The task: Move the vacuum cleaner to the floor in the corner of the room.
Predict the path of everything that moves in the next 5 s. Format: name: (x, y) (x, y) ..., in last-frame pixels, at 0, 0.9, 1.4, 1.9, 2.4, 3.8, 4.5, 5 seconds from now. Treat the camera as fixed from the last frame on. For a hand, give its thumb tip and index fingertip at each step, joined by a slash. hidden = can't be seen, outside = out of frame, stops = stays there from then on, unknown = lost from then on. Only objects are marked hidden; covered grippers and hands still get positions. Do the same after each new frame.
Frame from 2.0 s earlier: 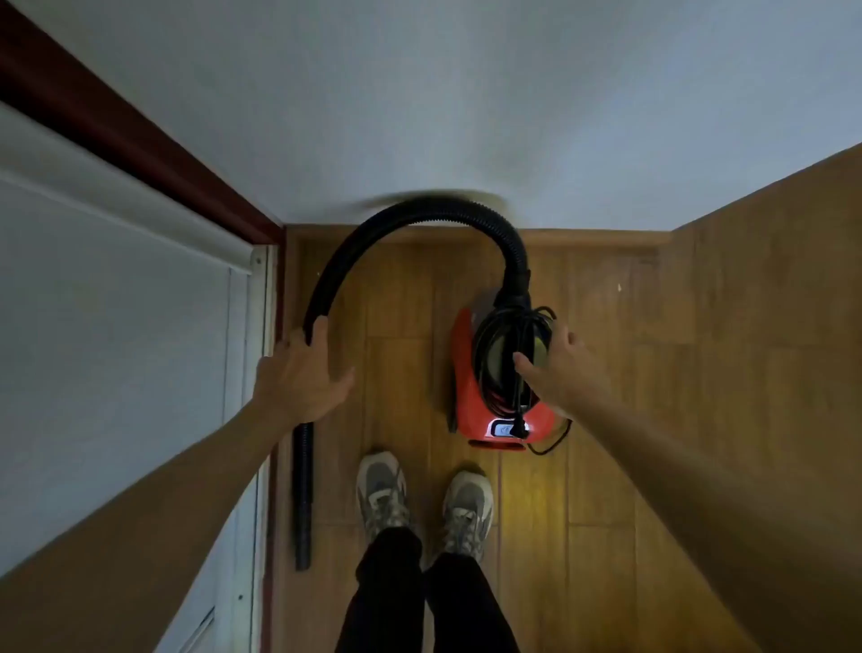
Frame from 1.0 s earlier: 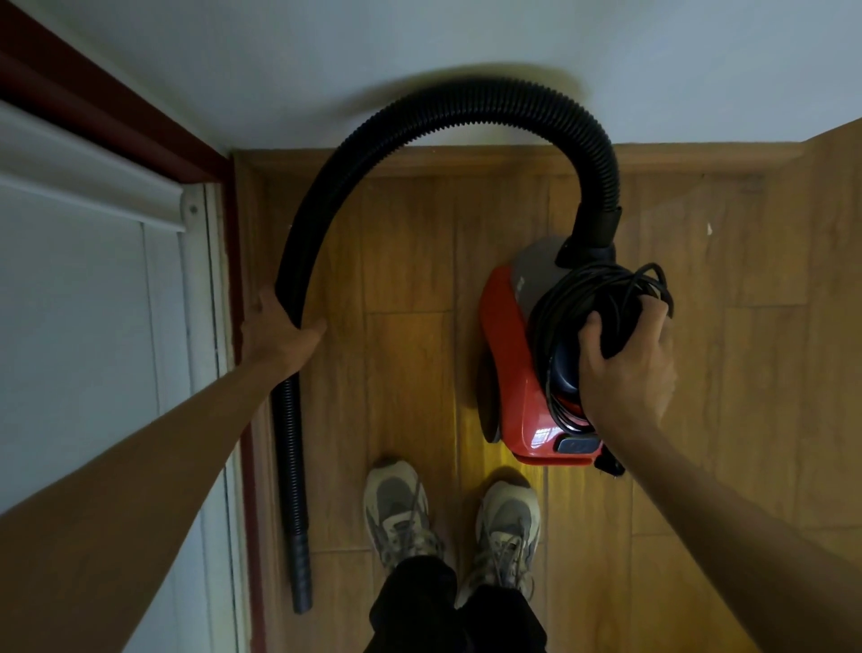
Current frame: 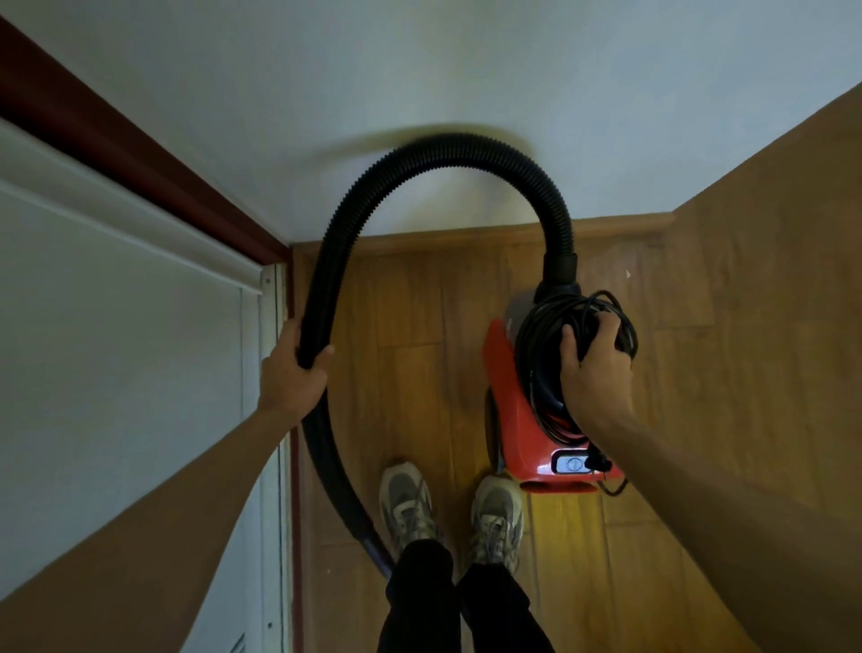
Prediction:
red vacuum cleaner with black hose: (552, 393) outside hidden hidden hidden hidden hidden hidden
left hand: (332, 345)/(314, 321) (793, 96)/outside unknown

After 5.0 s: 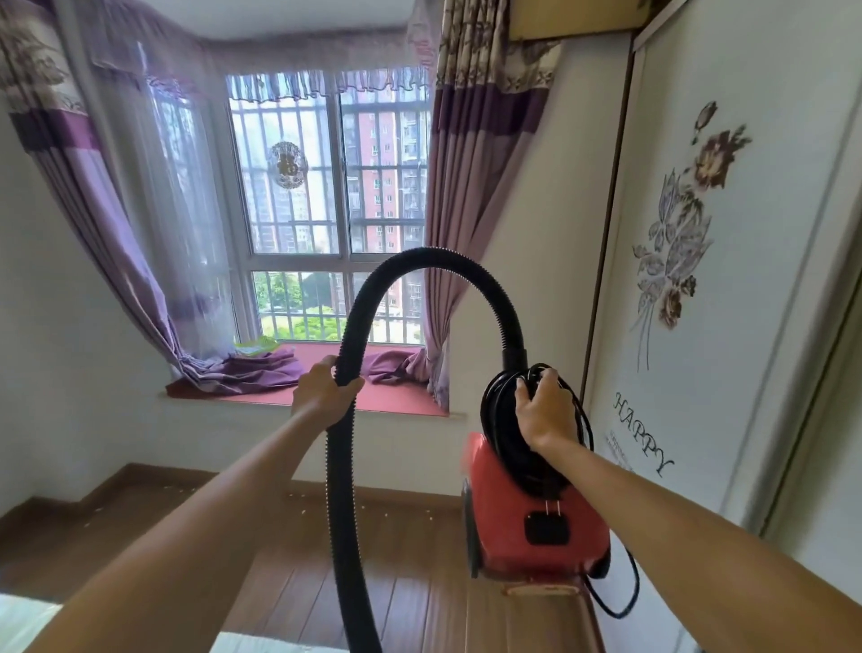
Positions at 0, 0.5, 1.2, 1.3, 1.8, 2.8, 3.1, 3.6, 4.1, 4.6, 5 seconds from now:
red vacuum cleaner with black hose: (536, 489) (501, 401) (446, 346) (436, 340) (369, 332) (250, 339) (235, 339) (218, 327) (238, 322) (250, 341) (259, 373)
black power plug with cord: (552, 494) (515, 405) (456, 348) (445, 343) (376, 333) (259, 337) (242, 339) (226, 329) (246, 326) (254, 346) (261, 381)
left hand: (362, 377)/(345, 360) (375, 336)/(362, 326) (348, 306)/(337, 301) (342, 304)/(331, 301) (271, 310)/(256, 309) (142, 328)/(128, 330) (126, 331)/(115, 333) (121, 312)/(109, 312) (159, 305)/(151, 306) (203, 319)/(200, 319) (227, 348)/(227, 346)
right hand: (520, 378)/(537, 382) (490, 331)/(504, 334) (435, 297)/(444, 301) (423, 295)/(431, 299) (347, 295)/(353, 295) (224, 302)/(232, 304) (209, 305)/(217, 307) (201, 296)/(208, 299) (231, 295)/(238, 298) (257, 312)/(267, 315) (273, 348)/(283, 352)

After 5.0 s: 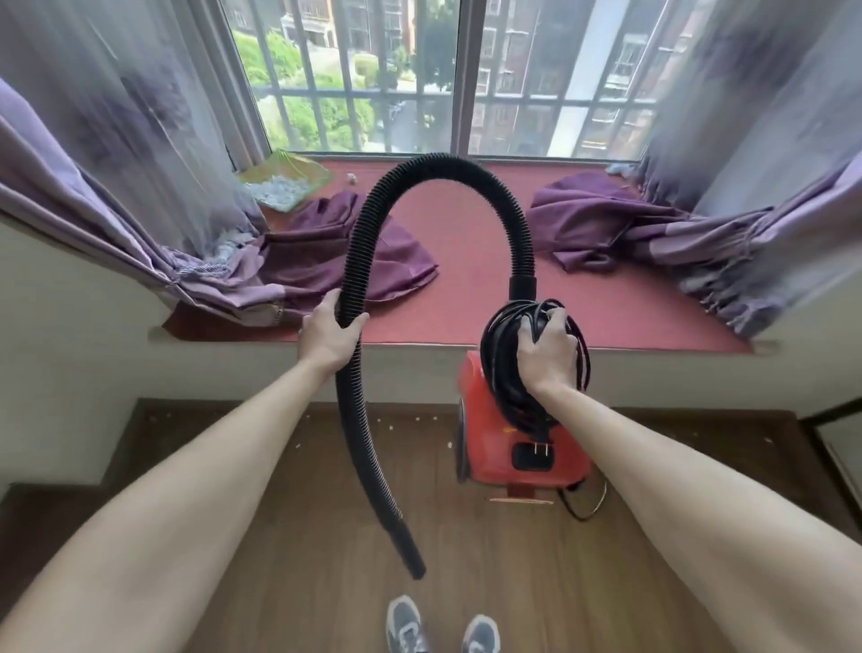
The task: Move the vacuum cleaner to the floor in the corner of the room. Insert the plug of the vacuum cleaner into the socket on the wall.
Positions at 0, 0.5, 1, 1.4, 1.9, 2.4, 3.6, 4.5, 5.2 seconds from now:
red vacuum cleaner with black hose: (523, 411) (607, 490) (565, 518) (529, 538) (510, 543) (494, 543) (468, 545) (465, 635) (465, 635)
black power plug with cord: (540, 438) (593, 532) (572, 580) (541, 591) (520, 586) (506, 583) (483, 585) (481, 594) hidden
left hand: (368, 315)/(351, 298) (425, 399)/(409, 378) (437, 465)/(421, 443) (435, 496)/(423, 479) (432, 521)/(424, 505) (418, 533)/(410, 520) (402, 541)/(394, 534) (399, 516)/(375, 495) (368, 317)/(341, 277)
right hand: (527, 317)/(545, 320) (566, 420)/(578, 422) (554, 496)/(562, 495) (536, 521)/(543, 521) (519, 529)/(526, 530) (502, 529)/(510, 529) (484, 534)/(492, 532) (470, 515)/(484, 497) (469, 310)/(486, 262)

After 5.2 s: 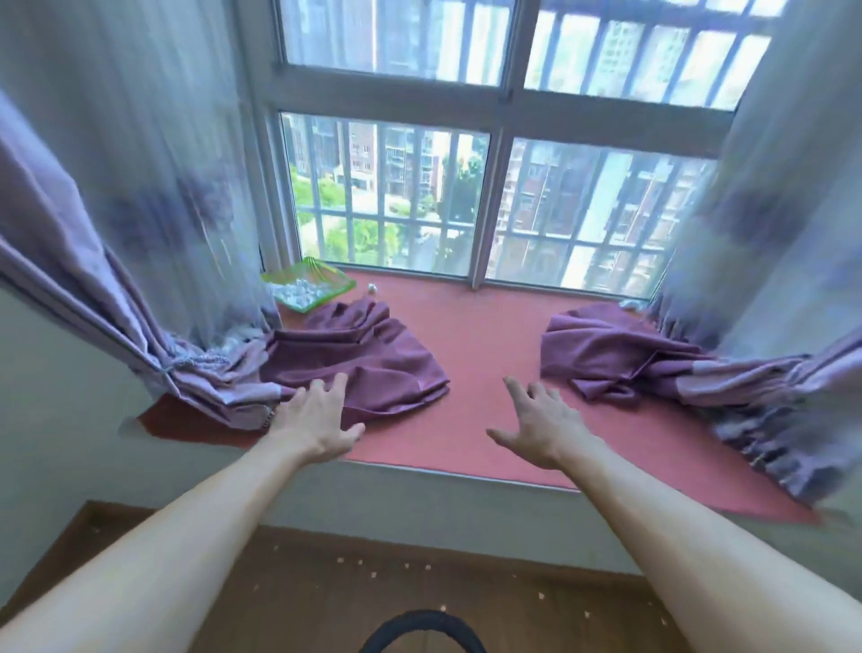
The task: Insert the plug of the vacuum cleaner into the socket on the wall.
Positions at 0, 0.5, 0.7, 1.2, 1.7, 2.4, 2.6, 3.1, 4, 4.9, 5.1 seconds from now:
left hand: (366, 423)/(341, 373) (386, 301)/(357, 236) (403, 264)/(375, 202) (388, 235)/(394, 175) (495, 252)/(507, 193) (782, 455)/(860, 329) (847, 579)/outside outside outside outside outside
right hand: (486, 426)/(508, 373) (562, 312)/(577, 236) (574, 294)/(590, 219) (520, 272)/(557, 227) (664, 289)/(741, 233) outside unknown

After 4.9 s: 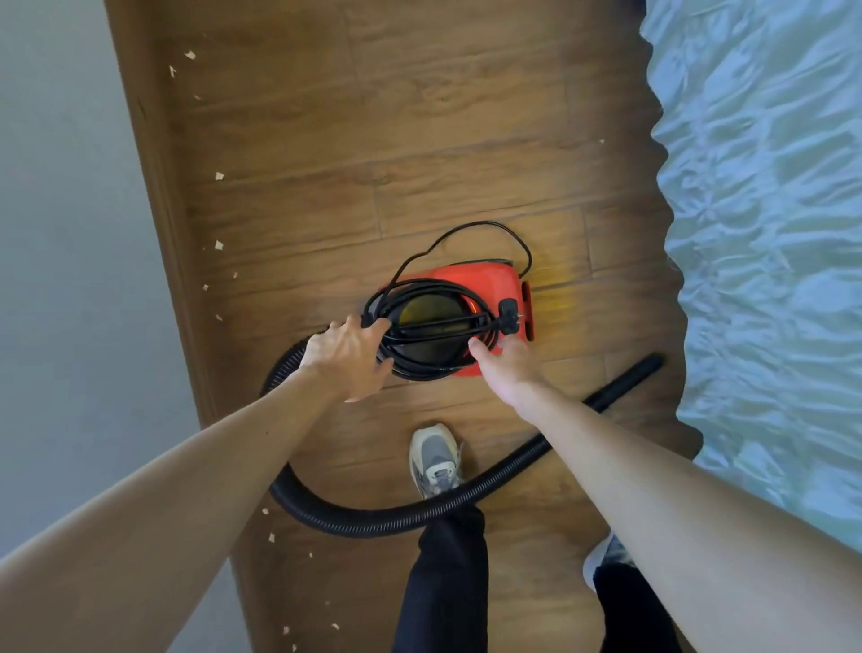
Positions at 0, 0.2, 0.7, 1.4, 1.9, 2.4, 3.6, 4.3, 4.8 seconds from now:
black power plug with cord: (508, 320) (505, 319) (515, 276) outside hidden hidden hidden hidden hidden
left hand: (393, 356)/(387, 320) (383, 350)/(379, 323) (367, 333)/(383, 314) (501, 107)/(513, 103) unknown
right hand: (473, 336)/(488, 353) (482, 311)/(481, 335) (500, 275)/(498, 296) outside unknown

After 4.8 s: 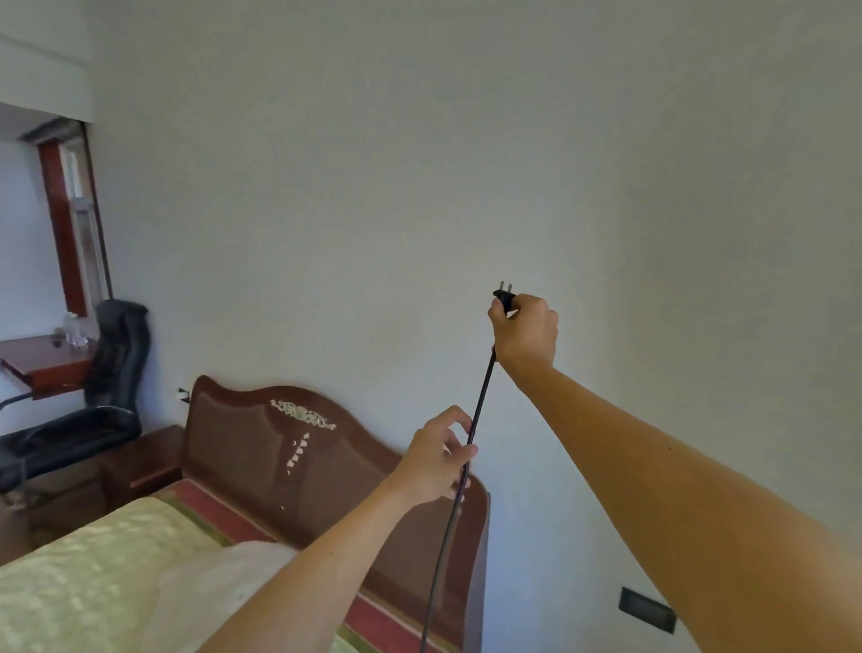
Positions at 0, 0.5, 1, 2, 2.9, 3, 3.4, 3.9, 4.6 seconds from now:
black power plug with cord: (504, 299) (624, 340) (672, 404) (655, 572) (659, 608) (658, 608) (657, 606) (654, 599) (651, 593)
left hand: (474, 444)/(471, 438) (587, 456)/(585, 451) (635, 504)/(636, 501) outside outside outside outside outside (609, 625)/(598, 612)
right hand: (499, 301)/(496, 312) (615, 343)/(610, 350) (666, 406)/(664, 417) (655, 587)/(653, 595) (656, 625)/(655, 633) (655, 624)/(654, 633) (656, 621)/(657, 637) (657, 616)/(657, 622) (634, 608)/(651, 609)

